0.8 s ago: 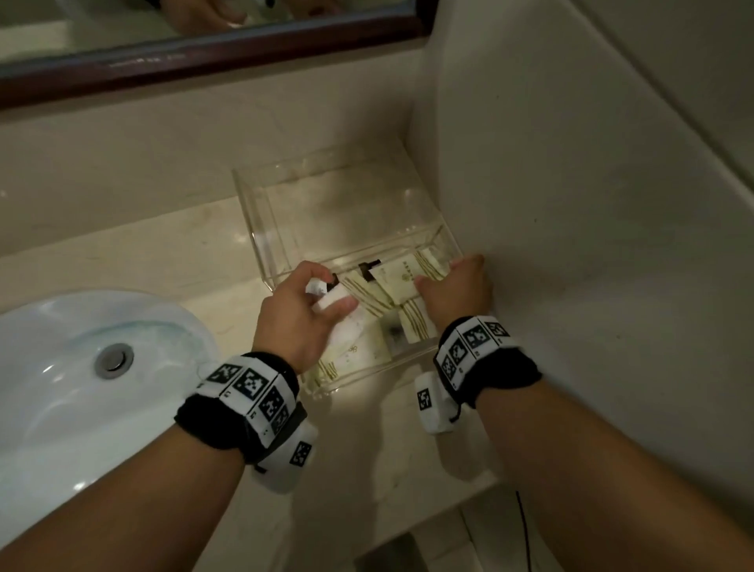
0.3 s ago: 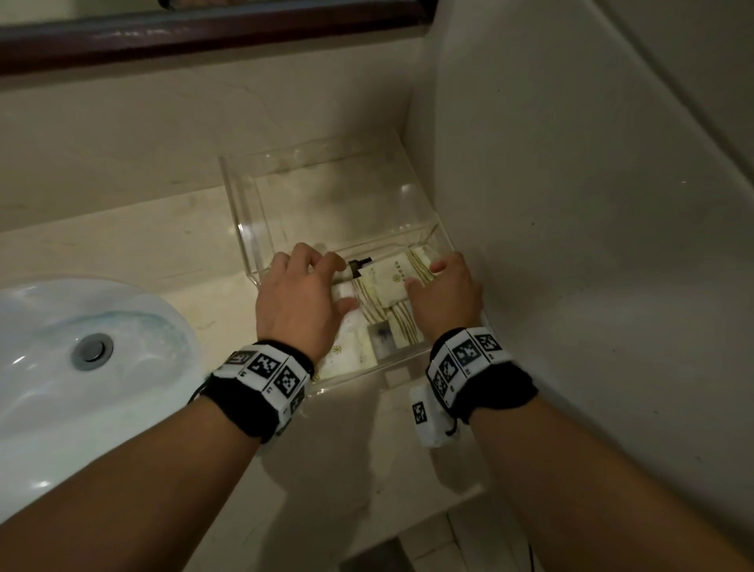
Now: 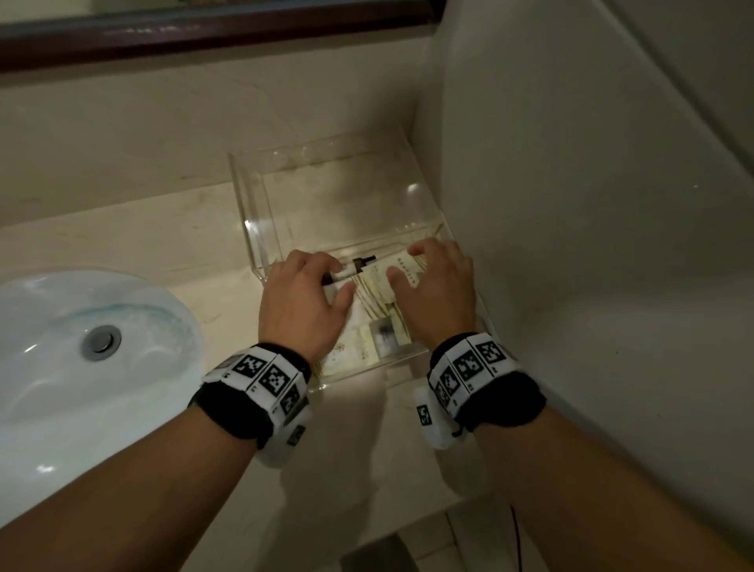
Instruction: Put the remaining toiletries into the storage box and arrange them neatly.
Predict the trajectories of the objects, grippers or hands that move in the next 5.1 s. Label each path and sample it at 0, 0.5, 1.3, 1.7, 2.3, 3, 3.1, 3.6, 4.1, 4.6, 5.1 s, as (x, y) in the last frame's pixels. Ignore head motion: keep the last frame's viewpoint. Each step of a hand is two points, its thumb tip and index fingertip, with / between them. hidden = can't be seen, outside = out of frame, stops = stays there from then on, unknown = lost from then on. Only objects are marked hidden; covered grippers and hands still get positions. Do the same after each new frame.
clear acrylic drawer tray: (371, 307) (371, 307) (371, 307) (371, 307) (372, 313) (368, 304) (368, 303) (365, 297) (365, 294) (364, 286) (361, 277)
small dark bottle with white label: (336, 274) (292, 270) stops
left hand: (351, 282)/(340, 268) (398, 353)/(358, 278) (374, 334)/(354, 274) (373, 341)/(352, 283) (346, 387)/(334, 305) (344, 383)/(320, 300) (345, 382)/(320, 298) (337, 368)/(309, 297) (330, 365)/(304, 297) (334, 361)/(305, 296) (328, 361)/(307, 303)
right hand: (394, 267)/(409, 250) (367, 313)/(375, 264) (375, 301)/(384, 251) (376, 318)/(384, 269) (434, 309)/(464, 291) (431, 291)/(457, 302) (431, 287)/(456, 299) (455, 290)/(459, 304) (441, 290)/(451, 299) (457, 293)/(452, 292) (459, 291)/(447, 291)

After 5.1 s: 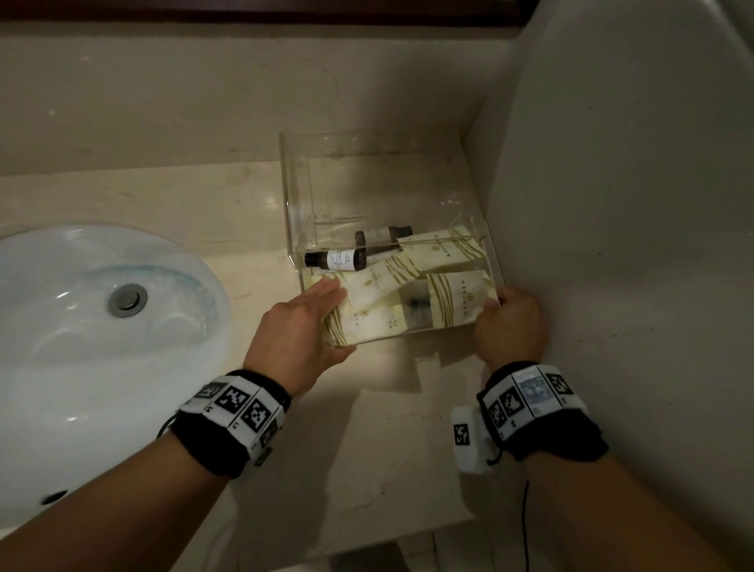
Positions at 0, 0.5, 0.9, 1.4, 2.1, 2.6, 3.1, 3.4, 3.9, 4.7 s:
clear acrylic drawer tray: (399, 280) (398, 274) (398, 273) (397, 271) (395, 267) (395, 266) (395, 267) (392, 264) (391, 251) (382, 213)
left hand: (352, 358)/(339, 296) (369, 342)/(370, 275) (387, 332)/(375, 267) (379, 305)/(378, 276) (368, 292)/(363, 256) (374, 294)/(360, 258) (392, 350)/(379, 285) (359, 340)/(365, 295) (350, 325)/(352, 293) (356, 272)/(339, 273)
right hand: (495, 308)/(481, 306) (480, 295)/(480, 285) (468, 288)/(488, 277) (448, 282)/(469, 256) (403, 299)/(410, 268) (404, 297)/(412, 266) (414, 340)/(420, 286) (423, 318)/(423, 291) (432, 313)/(420, 289) (435, 269)/(432, 267)

